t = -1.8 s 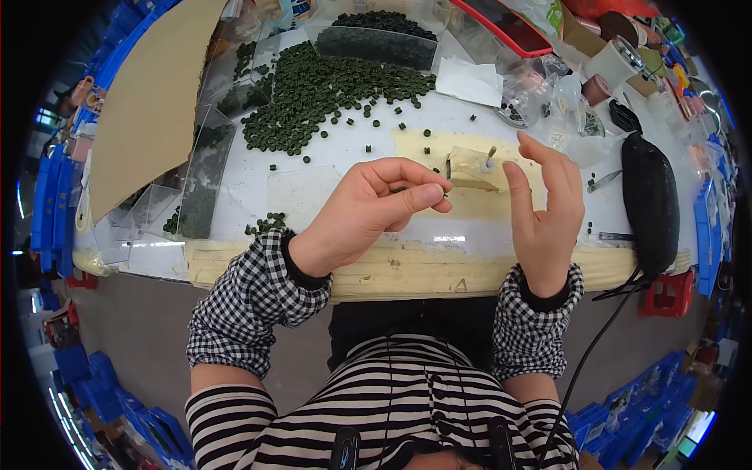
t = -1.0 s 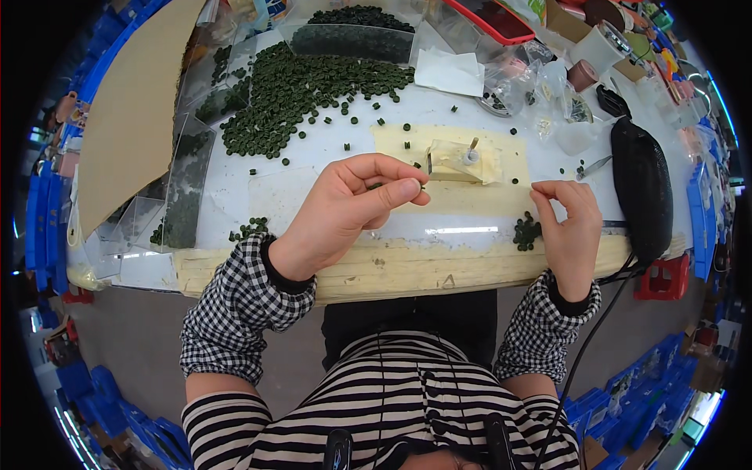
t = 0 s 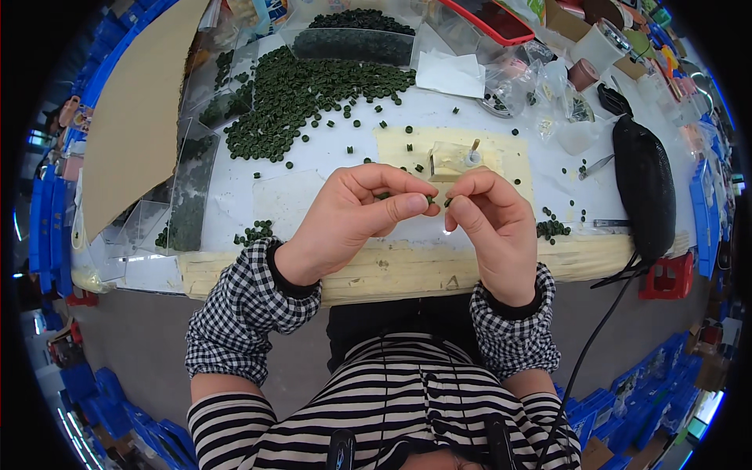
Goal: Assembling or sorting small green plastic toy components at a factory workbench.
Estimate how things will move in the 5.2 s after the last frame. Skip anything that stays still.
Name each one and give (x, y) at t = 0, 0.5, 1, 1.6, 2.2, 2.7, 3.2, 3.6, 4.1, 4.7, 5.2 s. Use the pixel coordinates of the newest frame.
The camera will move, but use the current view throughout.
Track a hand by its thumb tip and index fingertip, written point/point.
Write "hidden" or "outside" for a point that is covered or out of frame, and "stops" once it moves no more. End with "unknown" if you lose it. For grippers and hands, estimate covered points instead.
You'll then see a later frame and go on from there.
green plastic wheel: (429, 200) (431, 204) (424, 183) (426, 188) stops
small green plastic disc: (448, 203) (435, 205) (428, 183) (429, 188) stops
handful of green plastic wheels: (383, 195) (383, 199) (371, 185) (362, 201) stops
left hand: (417, 198)/(428, 193) (418, 200)/(428, 202) (408, 184)/(417, 177) (408, 200)/(418, 184) stops
right hand: (454, 206)/(450, 194) (444, 205)/(438, 194) (434, 212)/(430, 186) (434, 215)/(429, 188) (436, 215)/(433, 188) stops

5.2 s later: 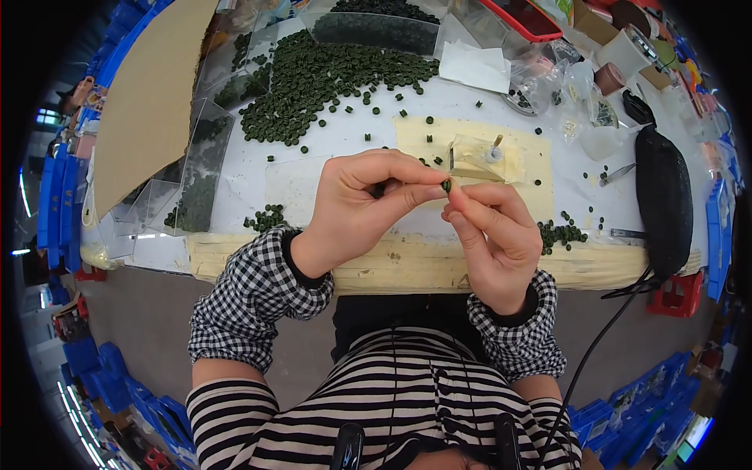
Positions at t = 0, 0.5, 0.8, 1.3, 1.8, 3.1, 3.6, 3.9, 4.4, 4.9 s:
needle glue applicator: (497, 142) (497, 142) (497, 142) (497, 142) (497, 142) (497, 142) (497, 142) (497, 142) (497, 142) (549, 143)
green plastic wheel: (445, 186) (446, 188) (447, 191) (434, 175) hidden hidden hidden hidden hidden hidden
small green plastic disc: (449, 186) (449, 186) (449, 189) (436, 174) hidden hidden hidden hidden hidden hidden
handful of green plastic wheels: (378, 189) (376, 192) (376, 193) (338, 159) (309, 135) (398, 197) (433, 215) (417, 217) hidden hidden
left hand: (425, 194)/(436, 180) (431, 202)/(434, 183) (433, 206)/(433, 187) (425, 189)/(422, 178) (304, 89)/(316, 80) (411, 149)/(431, 158) (459, 170)/(479, 191) (462, 171)/(486, 188) (445, 159)/(462, 149) (447, 165)/(468, 154)
right hand: (450, 217)/(449, 188) (455, 210)/(454, 180) (456, 209)/(455, 179) (472, 204)/(474, 173) (480, 204)/(481, 175) (464, 236)/(450, 211) (475, 198)/(476, 183) (480, 198)/(484, 176) (521, 140)/(524, 122) (558, 140)/(564, 132)

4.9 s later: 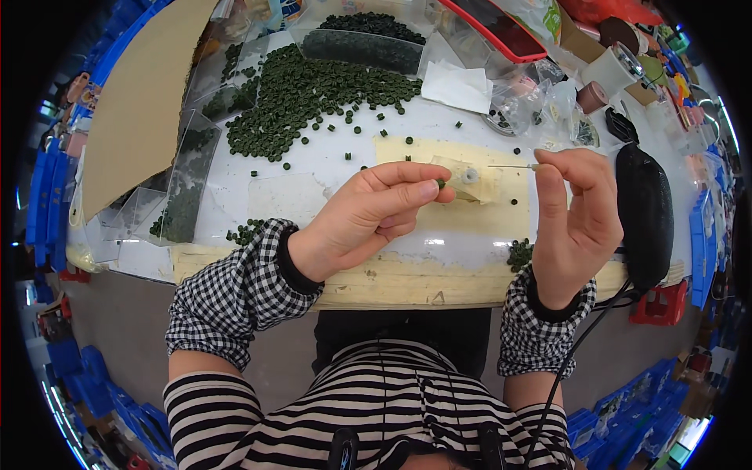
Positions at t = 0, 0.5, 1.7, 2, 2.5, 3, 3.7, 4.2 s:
needle glue applicator: (523, 167) (477, 178) (478, 165) stops
green plastic wheel: (441, 183) (443, 192) (441, 192) (443, 190) (446, 195) stops
small green plastic disc: hidden hidden hidden hidden (510, 214) (453, 201) (449, 195) (448, 197)
left hand: (423, 186)/(444, 175) (427, 189)/(448, 186) (428, 192)/(444, 184) (428, 192)/(445, 183) (430, 196)/(445, 189) (430, 202)/(443, 199) (430, 198)/(436, 195) (432, 204)/(438, 194)
right hand: (533, 164)/(539, 155) (493, 168)/(484, 167) (533, 239)/(538, 236) (520, 226)/(526, 222) (518, 225)/(520, 218) (461, 212)/(463, 202) (452, 220)/(451, 197) (449, 223)/(450, 199)

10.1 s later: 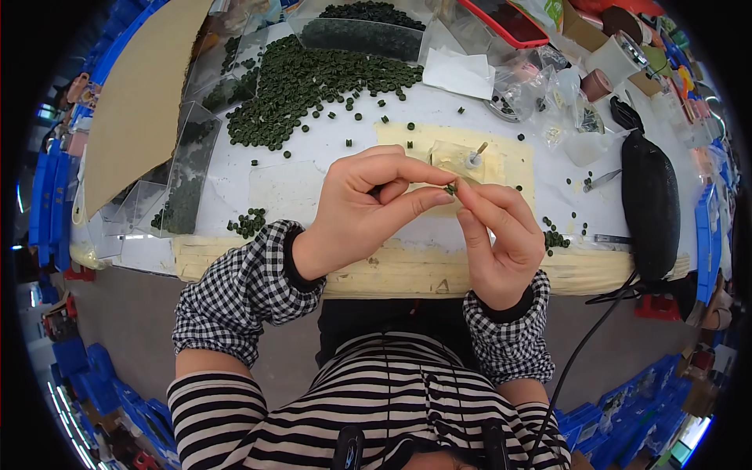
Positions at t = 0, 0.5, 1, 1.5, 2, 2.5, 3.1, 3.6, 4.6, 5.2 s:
needle glue applicator: (481, 149) (481, 149) (481, 149) (481, 149) (481, 149) (481, 149) (481, 149) (481, 149) (485, 152) (478, 171)
cluster of green plastic wheels: hidden hidden hidden hidden (403, 175) (403, 175) (367, 139) (366, 130) (365, 138) (365, 138)
green plastic wheel: hidden hidden hidden hidden hidden hidden hidden hidden (428, 167) (438, 181)
left hand: (437, 203)/(447, 176) (435, 203)/(442, 180) (435, 201)/(441, 179) (433, 205)/(439, 189) (391, 184)/(392, 172) (319, 87)/(338, 84) (313, 90)/(334, 85) (331, 99)/(357, 95) (412, 158)/(436, 161) (425, 180)/(448, 173)

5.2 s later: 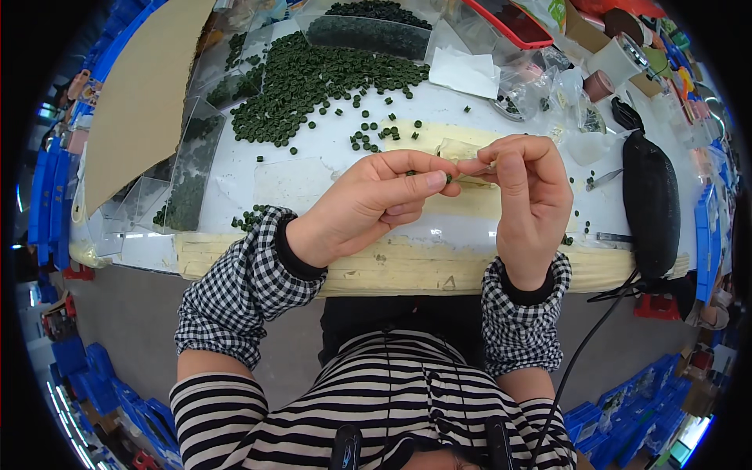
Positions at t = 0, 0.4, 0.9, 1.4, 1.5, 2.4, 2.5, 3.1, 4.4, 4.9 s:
needle glue applicator: (488, 168) (498, 164) (487, 146) stops
left hand: (435, 176)/(457, 170) (435, 176)/(455, 172) (427, 168)/(444, 170) (427, 170)/(444, 169) (428, 170)/(445, 169) (426, 169)/(445, 177) (425, 168)/(443, 177) (436, 185)/(446, 173) (433, 193)/(443, 172) (432, 195)/(444, 178)
right hand: (506, 154)/(497, 152) (520, 150)/(511, 149) (514, 156)/(525, 147) (555, 221)/(561, 220) (554, 215)/(560, 215) (454, 201)/(456, 181) (451, 202)/(452, 181) (455, 203)/(458, 179) (453, 211)/(459, 180) (450, 213)/(451, 186)

